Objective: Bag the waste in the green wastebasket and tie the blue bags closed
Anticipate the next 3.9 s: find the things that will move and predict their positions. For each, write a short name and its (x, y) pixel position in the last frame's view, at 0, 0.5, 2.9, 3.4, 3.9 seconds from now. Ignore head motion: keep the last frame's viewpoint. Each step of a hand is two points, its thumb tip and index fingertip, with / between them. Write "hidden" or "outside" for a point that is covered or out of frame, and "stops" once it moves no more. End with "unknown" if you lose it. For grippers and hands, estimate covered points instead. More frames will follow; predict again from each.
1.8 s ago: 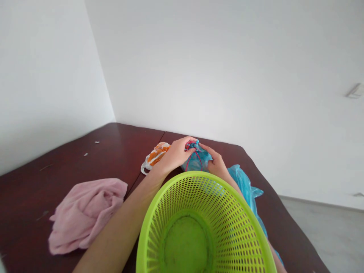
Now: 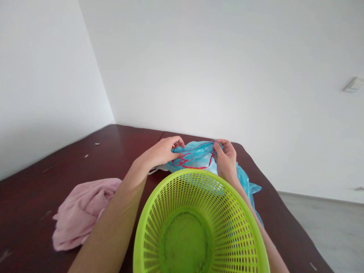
blue plastic bag with red drawstring: (196, 155) (197, 155) hidden (198, 156) (204, 150)
left hand: (182, 155)/(183, 149) (172, 151)/(173, 148) unknown
right hand: (213, 142)/(216, 142) (229, 141)/(229, 145) unknown

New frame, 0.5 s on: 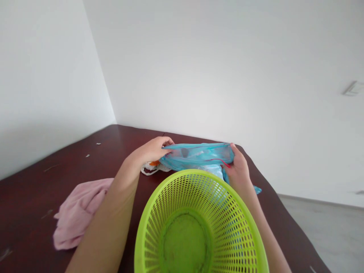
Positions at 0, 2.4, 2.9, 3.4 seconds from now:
blue plastic bag with red drawstring: (198, 156) hidden (199, 158) (205, 151)

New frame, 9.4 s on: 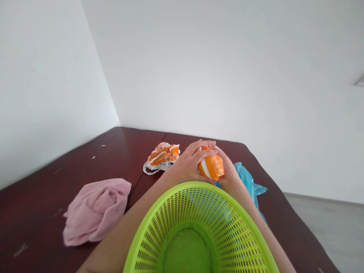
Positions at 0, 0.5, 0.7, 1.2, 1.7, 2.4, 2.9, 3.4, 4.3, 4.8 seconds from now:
orange and white plastic bag with loop handles: (162, 156) (162, 156) (162, 156) (162, 156) (162, 156) (162, 156) (162, 156) (162, 156) (141, 157) (160, 156)
orange and white plastic bag: (210, 164) (200, 166) (200, 162) (204, 158) (213, 158) (204, 154) (193, 148) (187, 158) (183, 160) (180, 160)
left hand: (216, 185)/(218, 154) (209, 175)/(206, 158) (208, 170)/(203, 152) (208, 169)/(202, 145) (217, 177)/(210, 145) (207, 162)/(206, 147) (193, 152)/(194, 140) (188, 162)/(192, 156) (178, 152)/(176, 146) (176, 164)/(175, 156)

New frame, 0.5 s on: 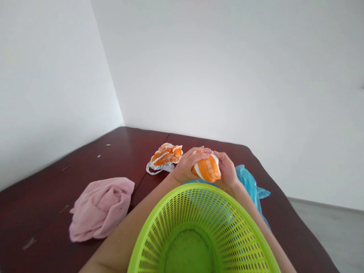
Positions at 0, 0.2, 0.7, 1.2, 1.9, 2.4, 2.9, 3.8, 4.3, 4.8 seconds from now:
orange and white plastic bag with loop handles: (164, 157) (164, 157) (164, 157) (164, 157) (164, 157) (164, 157) (164, 157) (145, 156) (164, 156) (166, 163)
orange and white plastic bag: (207, 167) (206, 163) (210, 159) (220, 159) (210, 156) (197, 149) (190, 159) (186, 161) stops
left hand: (212, 176)/(209, 159) (211, 171)/(206, 153) (211, 170)/(205, 147) (220, 179)/(214, 146) (210, 163)/(210, 148) (195, 153)/(197, 141) (190, 162)/(194, 157) (181, 153)/(179, 146) (178, 164)/(177, 157) (182, 162)/(180, 161)

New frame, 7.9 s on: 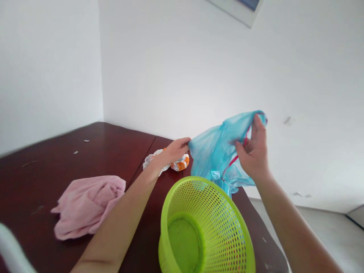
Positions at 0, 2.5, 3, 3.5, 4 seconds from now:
blue plastic bag with red drawstring: (221, 149) (228, 155) (208, 160) (190, 165) (190, 159)
right hand: (232, 146)/(253, 117) (274, 158)/(274, 149) (258, 177)/(253, 171) (195, 174)/(199, 152) (210, 173)/(208, 169)

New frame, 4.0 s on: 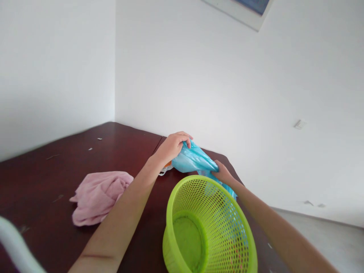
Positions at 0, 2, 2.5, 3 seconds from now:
blue plastic bag with red drawstring: (195, 159) (240, 197) stops
left hand: (180, 145)/(190, 149) (186, 152)/(191, 158) (190, 157)/(193, 161) (188, 156)/(192, 160)
right hand: (214, 173)/(212, 170) (236, 169)/(242, 166) (248, 212)/(245, 205) (249, 219)/(252, 219)

